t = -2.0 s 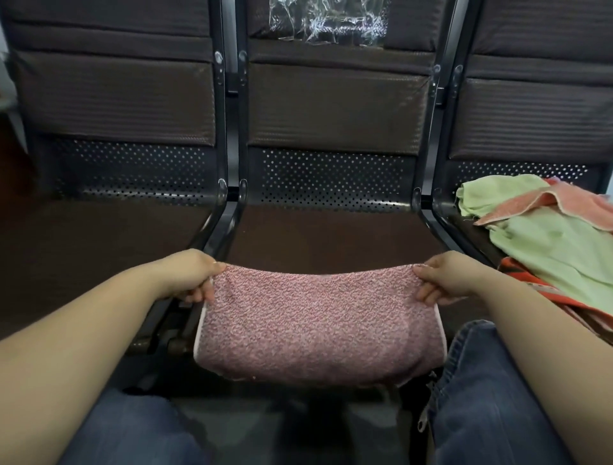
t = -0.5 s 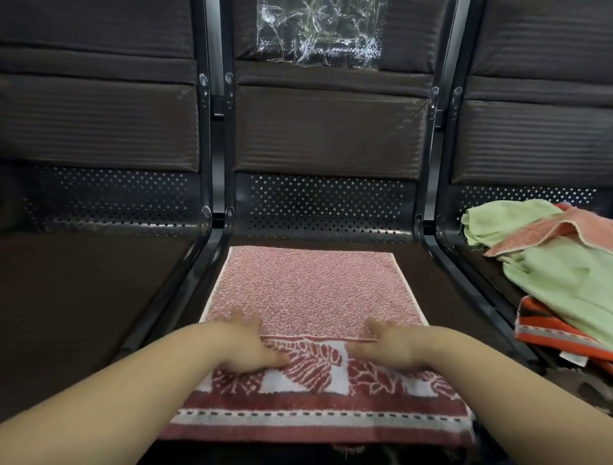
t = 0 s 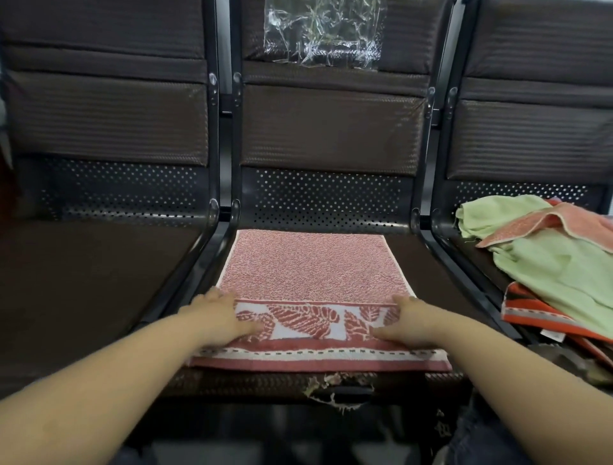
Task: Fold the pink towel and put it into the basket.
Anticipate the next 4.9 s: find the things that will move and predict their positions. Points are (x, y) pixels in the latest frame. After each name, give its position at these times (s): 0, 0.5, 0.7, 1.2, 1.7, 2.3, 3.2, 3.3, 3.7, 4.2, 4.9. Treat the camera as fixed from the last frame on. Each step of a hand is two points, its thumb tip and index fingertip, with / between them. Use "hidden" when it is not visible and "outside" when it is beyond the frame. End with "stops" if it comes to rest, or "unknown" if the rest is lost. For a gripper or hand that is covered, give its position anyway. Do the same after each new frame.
pink leaf-patterned towel: (314, 297) (313, 301) (314, 303) (314, 294) (317, 294) (321, 279) (324, 288) (322, 289) (320, 291) (327, 383) (324, 405)
left hand: (265, 322)/(232, 286) (219, 350)/(187, 357) (210, 347)/(194, 361) (212, 327)/(202, 338) (214, 326)/(216, 341) (192, 296)/(205, 273) (253, 283)/(262, 272) (261, 284)/(268, 274) (259, 283)/(272, 274) (201, 355)/(225, 360) (181, 366)/(183, 380)
right hand: (367, 330)/(392, 292) (409, 347)/(433, 355) (425, 355)/(444, 359) (419, 319)/(434, 331) (419, 340)/(440, 349) (457, 289)/(440, 275) (395, 277)/(387, 270) (384, 279)/(376, 273) (374, 285)/(365, 278) (450, 370)/(422, 369) (453, 371)/(457, 381)

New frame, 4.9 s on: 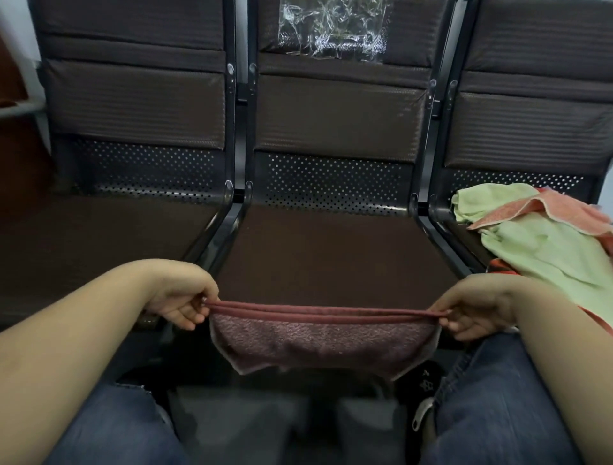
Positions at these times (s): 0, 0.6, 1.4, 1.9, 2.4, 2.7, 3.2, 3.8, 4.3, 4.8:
pink leaf-patterned towel: (324, 337) (324, 315) (321, 275) (324, 285) (324, 298) (323, 303) (322, 297) (323, 271) (316, 273) (323, 270)
left hand: (210, 306)/(212, 314) (230, 245)/(246, 245) (238, 197)/(249, 187) (227, 218)/(250, 212) (210, 316)/(230, 318) (227, 311)/(205, 317) (324, 300)/(297, 267) (312, 258)/(306, 239) (276, 270)/(263, 244) (228, 282)/(238, 271)
right hand: (430, 317)/(432, 324) (419, 256)/(408, 254) (407, 205)/(401, 192) (429, 229)/(412, 226) (426, 325)/(430, 330) (402, 301)/(421, 296) (324, 289)/(362, 271) (310, 259)/(313, 239) (363, 262)/(384, 248) (279, 271)/(286, 258)

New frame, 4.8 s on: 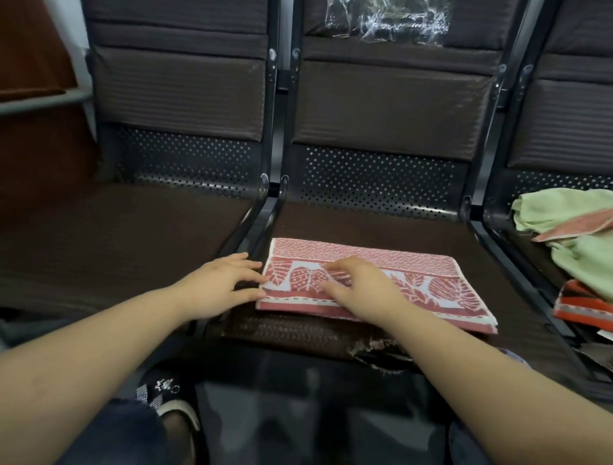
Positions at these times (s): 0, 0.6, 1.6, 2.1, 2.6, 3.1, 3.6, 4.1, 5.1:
pink leaf-patterned towel: (369, 283) (371, 284) (374, 302) (339, 332) (362, 324) (368, 319) (398, 301) (400, 308) (393, 308)
left hand: (266, 293)/(274, 275) (265, 308)/(274, 284) (303, 357)/(303, 344) (341, 308)/(335, 314) (322, 328)/(323, 310) (337, 266)/(341, 264) (366, 281)/(362, 278) (382, 266)/(360, 274) (382, 272)/(361, 251)
right hand: (319, 280)/(326, 265) (263, 308)/(272, 284) (312, 363)/(314, 357) (348, 331)/(346, 327) (390, 309)/(390, 306) (385, 309)/(390, 297) (453, 279)/(452, 278) (449, 285)/(458, 285) (418, 271)/(424, 259)

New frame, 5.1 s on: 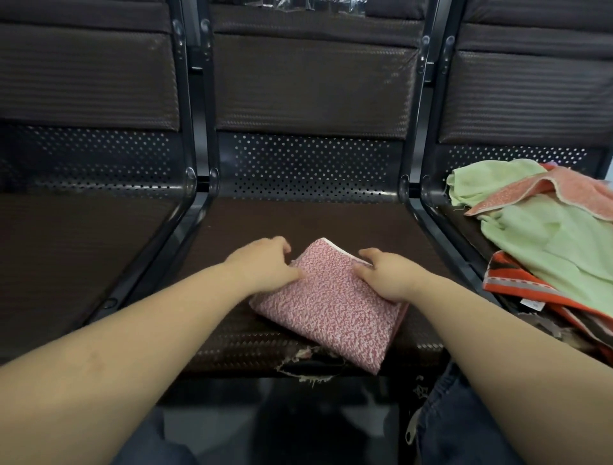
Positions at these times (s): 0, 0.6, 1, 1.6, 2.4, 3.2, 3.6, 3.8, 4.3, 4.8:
pink leaf-patterned towel: (330, 303) (294, 312) (282, 319) (278, 318) (299, 288) outside hidden outside outside outside
left hand: (310, 270)/(290, 247) (259, 259)/(241, 254) (285, 304)/(278, 264) (255, 302)/(210, 298) (244, 305)/(264, 246) outside outside outside outside outside
right hand: (350, 263)/(359, 248) (339, 314)/(349, 319) (291, 290)/(305, 252) (314, 303)/(353, 302) (348, 274)/(337, 224) outside unknown

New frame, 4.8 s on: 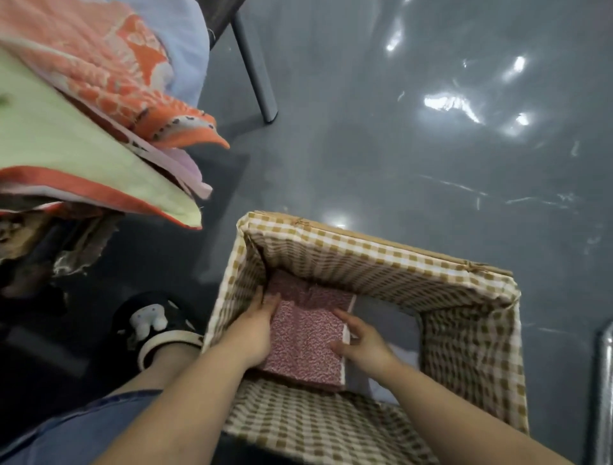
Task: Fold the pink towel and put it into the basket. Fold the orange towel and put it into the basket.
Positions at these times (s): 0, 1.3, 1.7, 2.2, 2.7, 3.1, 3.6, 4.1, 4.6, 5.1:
pink leaf-patterned towel: (305, 331) (219, 414) hidden hidden hidden hidden hidden hidden hidden hidden
orange towel: (91, 62) (91, 62) (91, 62) (104, 36) (65, 97) (11, 170) outside outside outside outside
left hand: (266, 327)/(278, 284) outside outside (40, 147)/(49, 127) outside unknown
right hand: (328, 341)/(332, 306) (77, 245)/(23, 156) (36, 170)/(11, 121) (116, 78)/(75, 42) outside unknown

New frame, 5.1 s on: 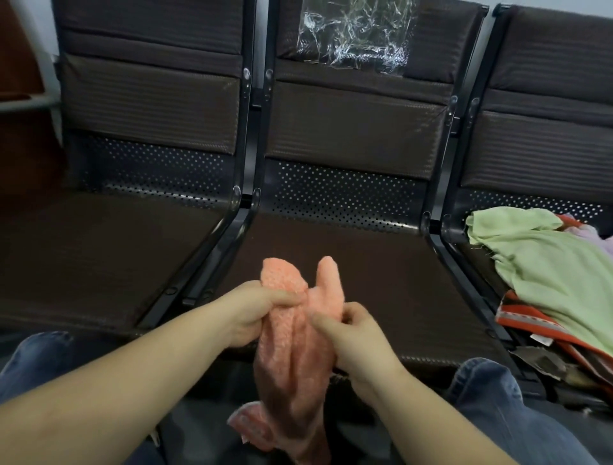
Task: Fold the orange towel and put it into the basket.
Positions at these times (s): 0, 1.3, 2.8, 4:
orange towel: (295, 350) (293, 375) (311, 354) (318, 311)
left hand: (307, 305)/(307, 300) (290, 325)/(299, 313) (231, 277)/(227, 270) (302, 266)/(271, 239)
right hand: (304, 314)/(317, 310) (310, 342)/(341, 350) (418, 293)/(417, 289) (344, 269)/(375, 257)

